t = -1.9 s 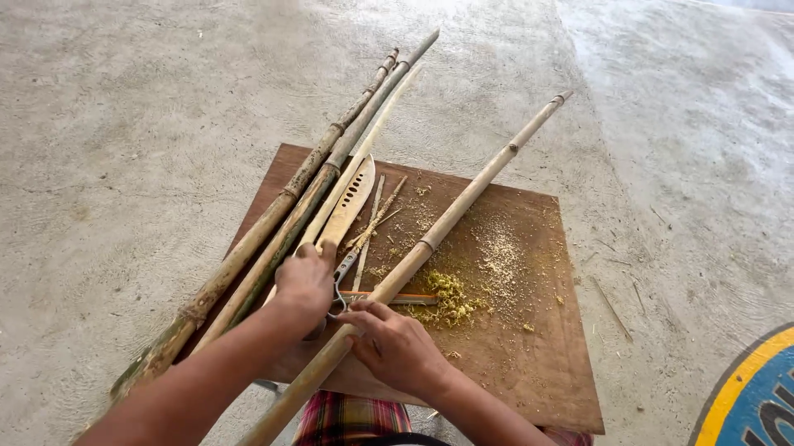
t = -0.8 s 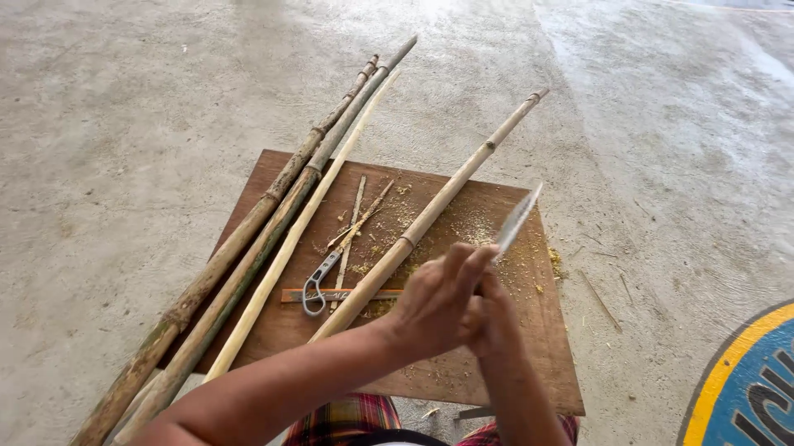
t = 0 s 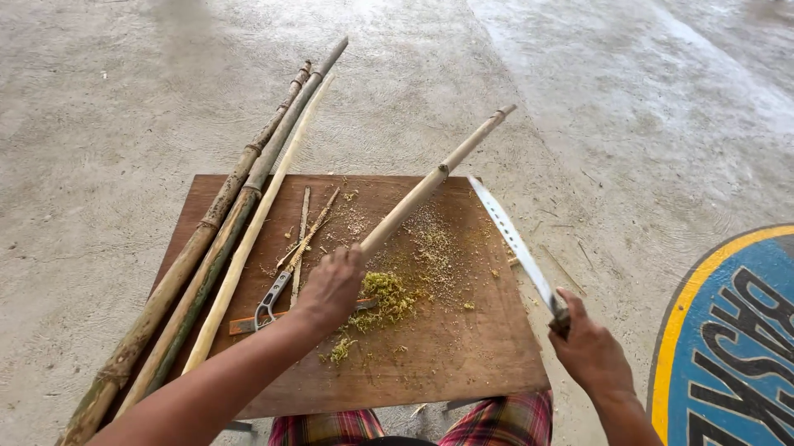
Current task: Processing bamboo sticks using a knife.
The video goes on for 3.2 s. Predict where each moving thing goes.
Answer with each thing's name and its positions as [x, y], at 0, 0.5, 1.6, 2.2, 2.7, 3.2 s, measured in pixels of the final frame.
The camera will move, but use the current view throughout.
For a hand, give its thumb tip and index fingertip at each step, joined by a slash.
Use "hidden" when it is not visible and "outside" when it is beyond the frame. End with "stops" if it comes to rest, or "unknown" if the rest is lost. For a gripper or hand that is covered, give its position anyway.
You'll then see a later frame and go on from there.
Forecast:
large knife with perforated blade: [526, 260] [447, 272] [457, 254] [485, 246] [488, 252] [473, 262]
tan bamboo stick: [370, 244] [354, 276] [357, 285] [359, 284] [360, 281] [358, 297]
left hand: [351, 274]/[352, 252] [247, 388]/[249, 349] [283, 381]/[268, 341] [321, 325]/[302, 320] [315, 327]/[282, 327] [288, 364]/[257, 360]
right hand: [550, 329]/[567, 292] [502, 303]/[505, 283] [483, 314]/[514, 278] [501, 308]/[532, 287] [528, 308]/[549, 304] [535, 279]/[548, 284]

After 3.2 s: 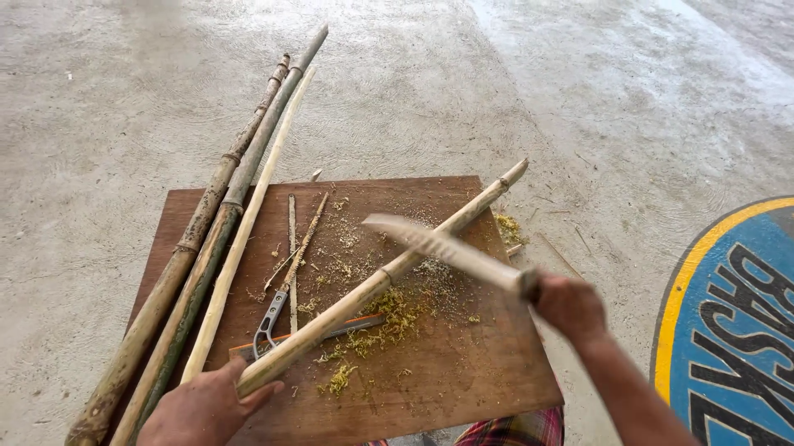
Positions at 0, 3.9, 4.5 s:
large knife with perforated blade: [469, 260] [491, 232] [426, 280]
tan bamboo stick: [350, 305] [321, 309] [347, 316]
left hand: [277, 386]/[244, 381] [217, 440]/[191, 444] [261, 421]/[246, 425]
right hand: [535, 277]/[548, 280] [528, 280]/[547, 277] [482, 308]/[508, 306]

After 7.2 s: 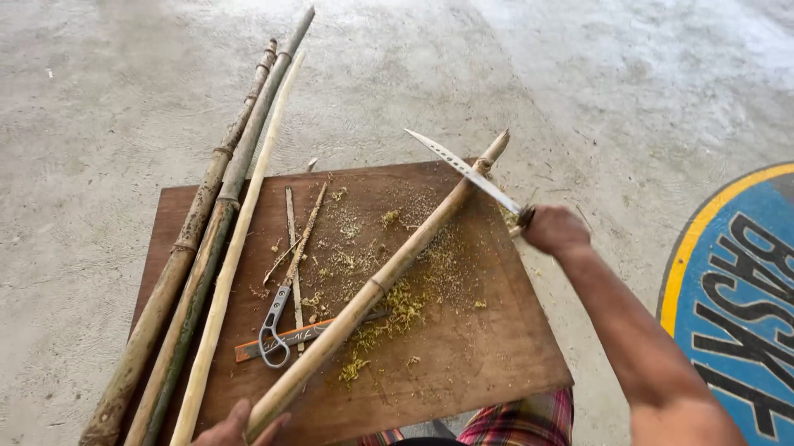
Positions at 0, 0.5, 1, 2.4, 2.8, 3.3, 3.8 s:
large knife with perforated blade: [481, 183] [433, 240] [474, 204] [524, 180] [493, 208] [477, 232] [516, 189]
tan bamboo stick: [360, 305] [367, 302] hidden [380, 300] [378, 304] [382, 304] [386, 300]
left hand: [250, 402]/[266, 407] [272, 418]/[268, 406] unknown
right hand: [524, 225]/[537, 232] [514, 232]/[529, 240] [528, 232]/[539, 237] [565, 232]/[575, 236] [550, 236]/[562, 241] [539, 252]/[547, 256] [557, 239]/[566, 240]

